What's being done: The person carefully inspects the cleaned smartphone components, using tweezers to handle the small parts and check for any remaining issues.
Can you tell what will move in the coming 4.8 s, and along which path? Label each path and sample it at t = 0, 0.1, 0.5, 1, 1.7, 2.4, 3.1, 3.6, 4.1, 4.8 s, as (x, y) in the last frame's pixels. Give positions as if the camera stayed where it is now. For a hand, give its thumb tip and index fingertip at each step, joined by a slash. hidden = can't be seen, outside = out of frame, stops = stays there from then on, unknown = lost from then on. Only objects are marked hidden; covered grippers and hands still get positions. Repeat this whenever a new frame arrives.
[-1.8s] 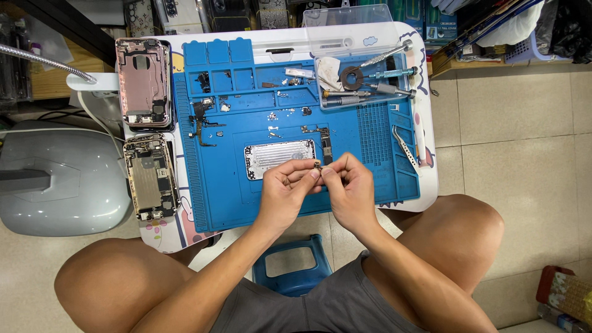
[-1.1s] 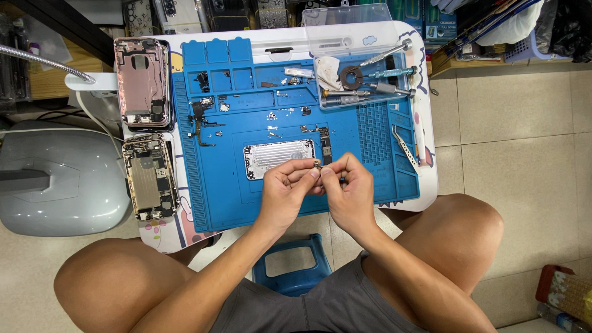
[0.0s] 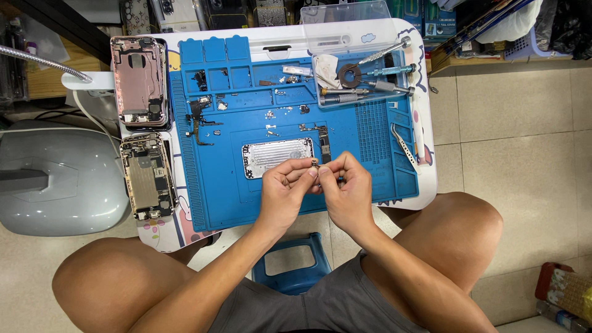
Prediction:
small phone flex-cable component: (314, 164) (314, 164) (315, 165) (313, 165) (313, 159) (315, 162) (313, 158) (309, 156) (303, 158) (304, 155)
tiny dark cover piece: hidden hidden hidden hidden (340, 139) (377, 160) stops
white toothbrush: (418, 133) (418, 133) (418, 133) (418, 133) (418, 133) (434, 118) (452, 101) (352, 152) (337, 163) (345, 161)
left hand: (317, 171)/(316, 161) (316, 171)/(316, 161) (316, 172)/(316, 161) (315, 172)/(315, 162) (313, 167)/(316, 157) (314, 170)/(318, 156) (314, 166)/(317, 153) (310, 165)/(313, 151) (305, 160)/(308, 146) (305, 160)/(308, 146)
right hand: (322, 167)/(320, 171) (321, 167)/(320, 171) (320, 168)/(319, 171) (318, 168)/(318, 171) (345, 143)/(345, 139) (414, 133)/(411, 129) (448, 116)/(465, 109) (358, 157)/(362, 157) (342, 166)/(347, 167) (349, 163)/(359, 164)

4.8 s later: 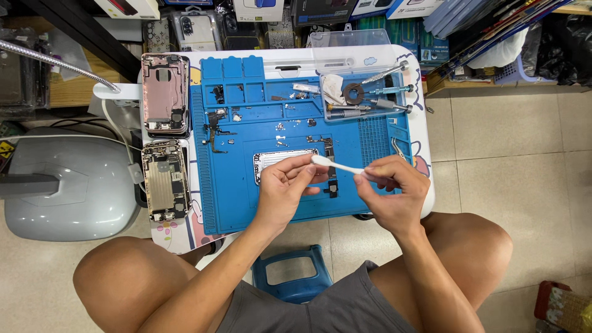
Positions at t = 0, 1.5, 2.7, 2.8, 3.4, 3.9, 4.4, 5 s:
small phone flex-cable component: (314, 164) (313, 166) (319, 169) (320, 170) (324, 170) (326, 174) (321, 171) (311, 175)
white toothbrush: (352, 169) (409, 123) (417, 134) stops
left hand: (314, 168)/(317, 156) (312, 173)/(316, 162) (321, 179)/(319, 156) (322, 179)/(319, 156) (324, 176)/(327, 163) (327, 183)/(328, 167) (323, 180)/(323, 166) (312, 182)/(313, 168)
right hand: (355, 172)/(365, 173) (410, 135)/(418, 130) (388, 162)/(385, 158) (386, 171)/(383, 164) (382, 171)/(381, 167) (382, 171)/(382, 166) (382, 170)/(383, 165) (377, 170)/(385, 170)

